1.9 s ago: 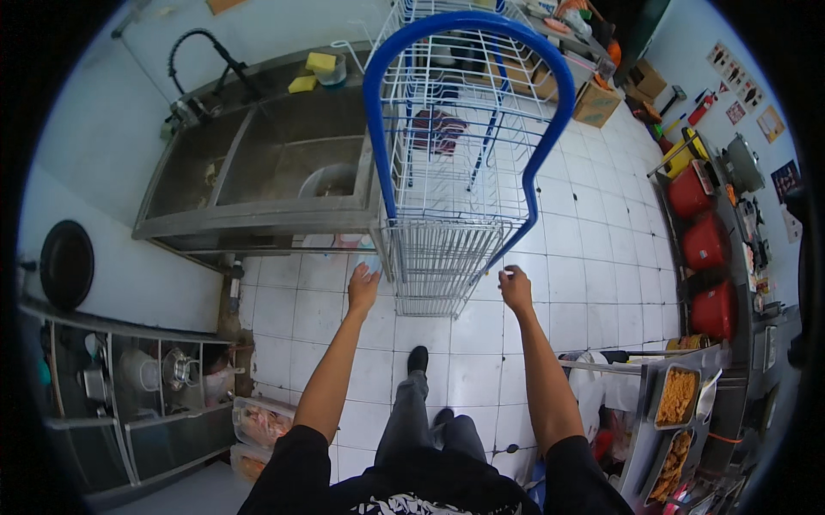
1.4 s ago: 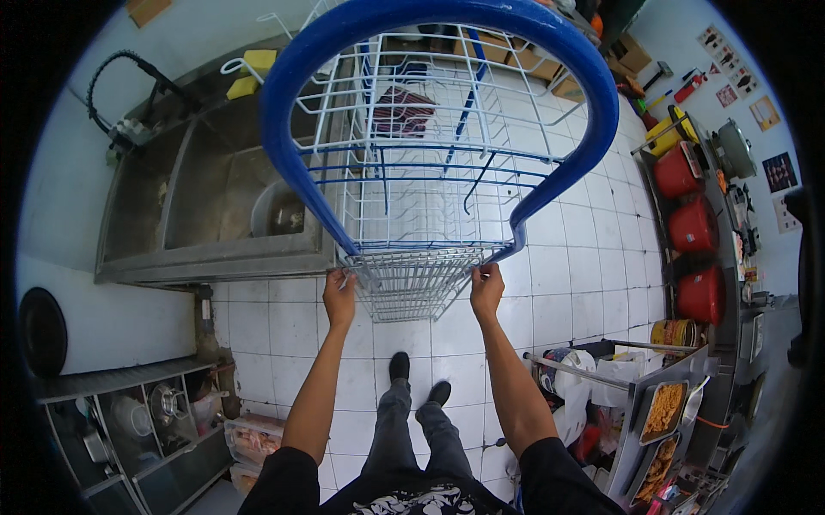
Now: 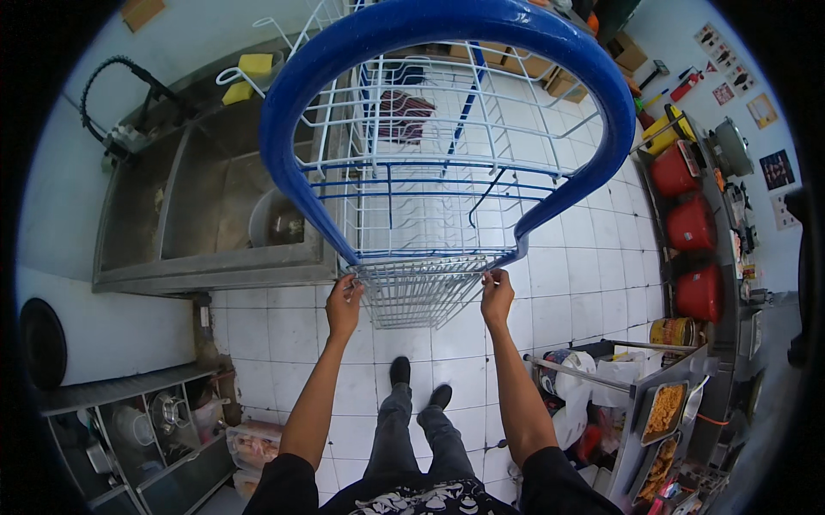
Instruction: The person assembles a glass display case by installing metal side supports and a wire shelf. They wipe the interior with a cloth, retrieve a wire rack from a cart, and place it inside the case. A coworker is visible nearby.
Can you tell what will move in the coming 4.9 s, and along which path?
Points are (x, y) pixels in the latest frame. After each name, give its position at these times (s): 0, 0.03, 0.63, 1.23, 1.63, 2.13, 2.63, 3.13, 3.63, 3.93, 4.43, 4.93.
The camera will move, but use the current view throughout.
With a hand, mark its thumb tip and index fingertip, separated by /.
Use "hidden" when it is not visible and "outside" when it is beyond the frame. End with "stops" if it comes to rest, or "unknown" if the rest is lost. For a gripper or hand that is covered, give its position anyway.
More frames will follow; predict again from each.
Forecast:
large steel wire shelf: (419, 286) (420, 286) (416, 284) (419, 292) (422, 288) (423, 286) (422, 286) (422, 287) (419, 288) (418, 286) (432, 307) (522, 330)
steel wire shelf: (419, 292) (420, 292) (416, 290) (419, 297) (422, 296) (423, 295) (421, 295) (422, 295) (415, 300) (411, 306) (419, 326) (439, 323)
left hand: (362, 288)/(353, 278) (363, 287)/(354, 277) (359, 283)/(353, 270) (364, 289)/(356, 279) (368, 289)/(361, 279) (368, 289)/(364, 278) (368, 289)/(363, 279) (369, 289)/(364, 280) (366, 291)/(366, 280) (363, 312)/(363, 301) (377, 338)/(375, 331) (378, 332)/(376, 326)
right hand: (489, 274)/(489, 275) (489, 274)/(490, 274) (480, 267)/(485, 263) (487, 281)/(490, 278) (493, 282)/(495, 279) (492, 275)/(494, 272) (491, 275)/(493, 273) (492, 275)/(494, 272) (453, 262)/(451, 252) (439, 270)/(441, 256) (440, 306)/(449, 303) (602, 379)/(607, 369)

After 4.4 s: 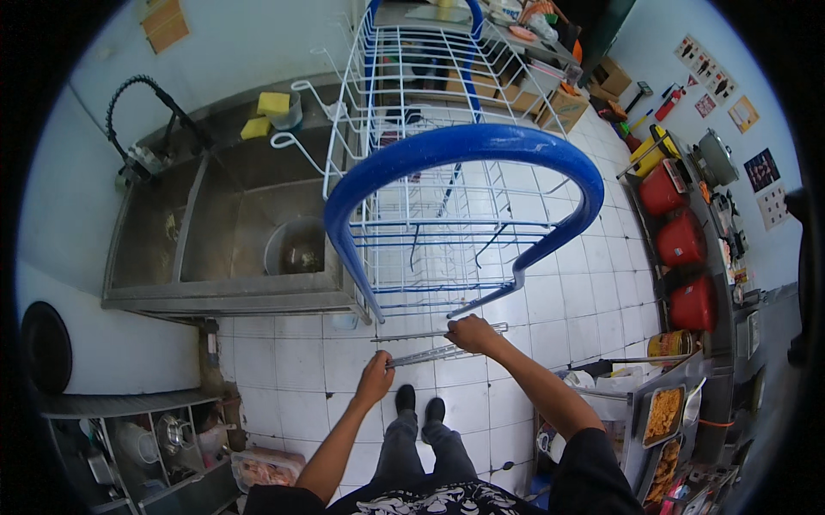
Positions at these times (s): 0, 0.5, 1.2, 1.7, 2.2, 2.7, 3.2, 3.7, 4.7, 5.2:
large steel wire shelf: (438, 339) (528, 362) (669, 425) (591, 472) (577, 467) (609, 479) outside outside hidden hidden
steel wire shelf: (425, 357) (444, 352) (439, 314) (431, 310) (428, 305) (416, 305) stops
left hand: (391, 367)/(388, 360) (390, 361)/(389, 356) (395, 310)/(395, 301) (394, 304)/(380, 296) (385, 296)/(375, 292) (392, 364)/(381, 354) (496, 475)/(474, 474) outside unknown
right hand: (448, 335)/(455, 332) (593, 377)/(597, 369) unknown

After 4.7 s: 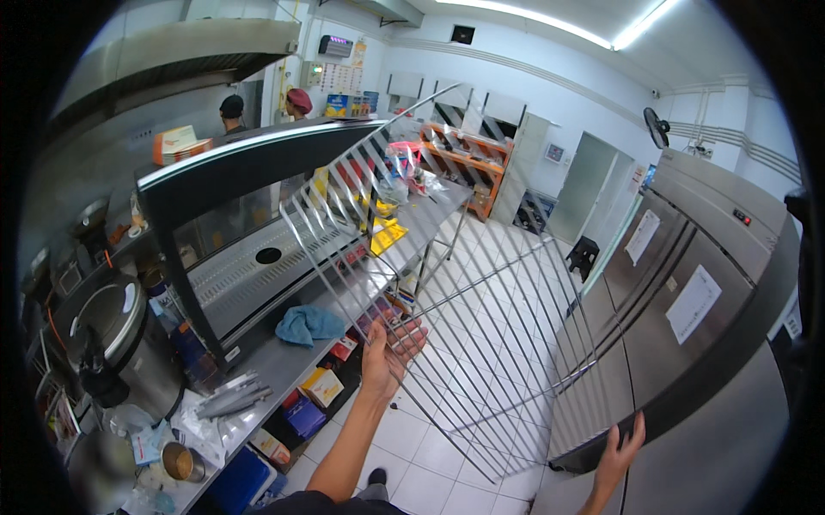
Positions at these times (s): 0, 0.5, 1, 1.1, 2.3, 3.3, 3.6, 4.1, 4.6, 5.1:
large steel wire shelf: (451, 296) (462, 291) (411, 297) (402, 292) (328, 255) (287, 252) (287, 252) (280, 261) (281, 274) (268, 271)
left hand: (377, 322)/(395, 313) (449, 233)/(454, 248) (415, 252)/(401, 240) (365, 302)/(342, 286) (281, 389)/(284, 393) (212, 353)/(214, 353) (205, 350)/(208, 348) (193, 343)/(193, 345) (202, 346)/(206, 342) (206, 334)/(209, 331)
right hand: (607, 435)/(630, 420) (512, 333)/(497, 333) (469, 303)/(459, 305) (459, 295)/(450, 299) (379, 235)/(370, 236) (322, 244)/(317, 245) (314, 242)/(310, 242) (305, 247)/(301, 248) (299, 256)/(294, 260) (305, 258)/(305, 263)

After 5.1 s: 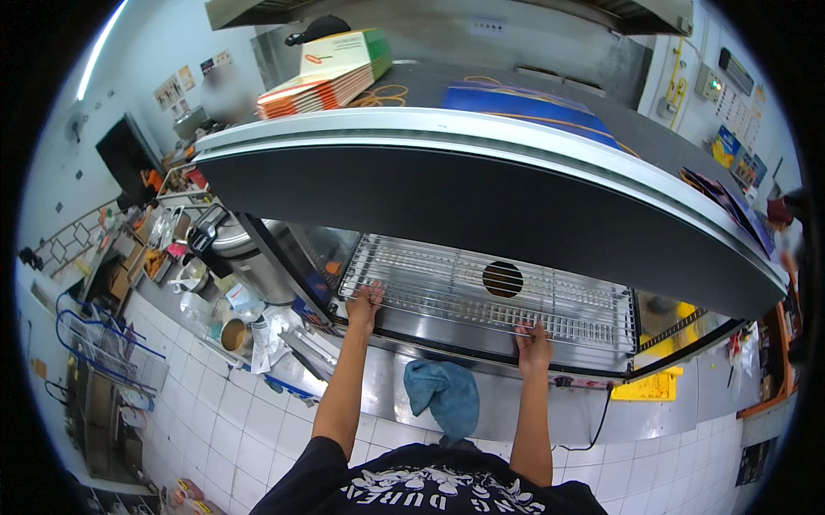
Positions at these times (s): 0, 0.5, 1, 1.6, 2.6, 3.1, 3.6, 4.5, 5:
large steel wire shelf: (487, 294) (489, 294) (467, 287) stops
blue cloth: (442, 394) (442, 394) (442, 394) (441, 393) (429, 274) (573, 287) hidden hidden (584, 370)
left hand: (362, 285)/(370, 284) (363, 285)/(371, 285) (385, 398)/(384, 386) (336, 466)/(330, 461) (407, 292)/(401, 286) (410, 292)/(402, 287) (407, 292)/(401, 288) (393, 292)/(389, 289) (407, 308)/(400, 312)
right hand: (541, 322)/(536, 327) (540, 332)/(532, 333) (443, 402)/(434, 405) (459, 391)/(465, 378) (416, 243)/(429, 226) (537, 241)/(547, 230) (409, 236)/(413, 226) (440, 298)/(443, 285) (603, 368)/(610, 362)

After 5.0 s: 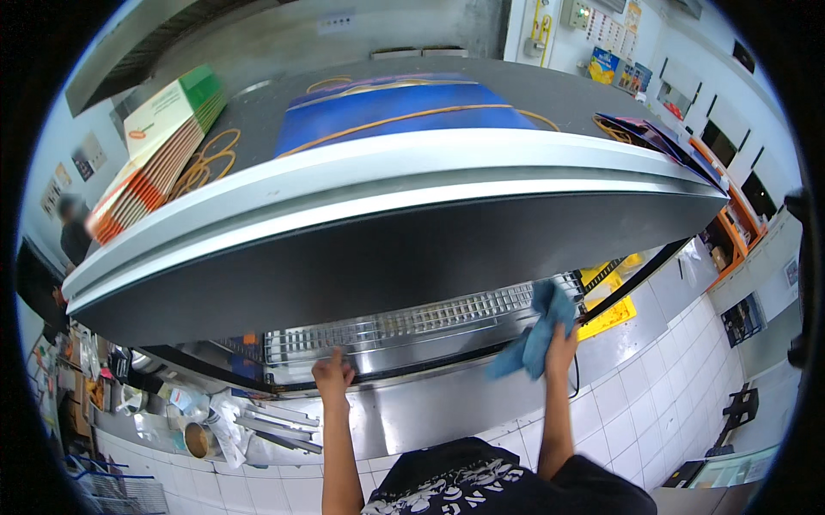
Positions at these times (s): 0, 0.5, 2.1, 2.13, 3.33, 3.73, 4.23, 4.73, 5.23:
blue cloth: (538, 331) (480, 333) (380, 308) (390, 303) (332, 243) (426, 221) (369, 237) (517, 213) (288, 256)
left hand: (338, 347)/(334, 353) (424, 335)/(419, 308) (379, 327)/(368, 327) (379, 327)/(368, 327) (351, 326)/(325, 314) (349, 325)/(324, 316) (348, 327)/(322, 316) (353, 326)/(326, 317) (346, 324)/(319, 315)
right hand: (556, 323)/(560, 313) (497, 331)/(483, 317) (392, 286)/(384, 275) (398, 281)/(391, 269) (315, 252)/(313, 239) (410, 223)/(401, 207) (352, 233)/(345, 220) (518, 223)/(527, 210) (292, 279)/(280, 267)

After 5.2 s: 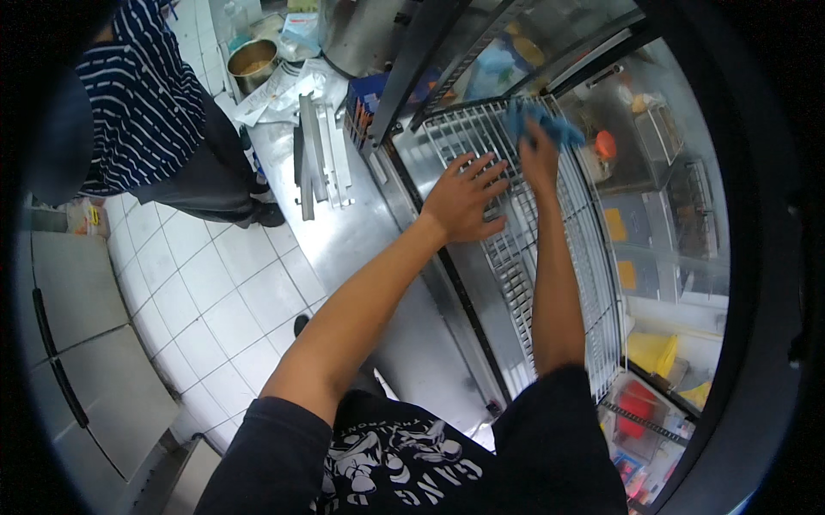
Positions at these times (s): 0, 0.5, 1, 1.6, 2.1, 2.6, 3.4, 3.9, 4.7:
blue cloth: (541, 125) (536, 305) (508, 377) (428, 197) (440, 232) (521, 428) (362, 463) (382, 387) (336, 475)
left hand: (503, 215)/(502, 177) (496, 209)/(503, 170) (480, 198)/(475, 166) (272, 396)/(263, 398) (272, 368)/(266, 366) (240, 401)/(237, 407) (215, 406)/(217, 410) (144, 343)/(148, 340) (218, 371)/(218, 368)
right hand: (522, 135)/(529, 117) (544, 316)/(553, 300) (509, 392)/(516, 392) (406, 177)/(426, 167) (430, 222)/(435, 198) (535, 411)/(540, 395) (358, 455)/(373, 446) (394, 371)/(402, 364) (359, 484)/(369, 478)

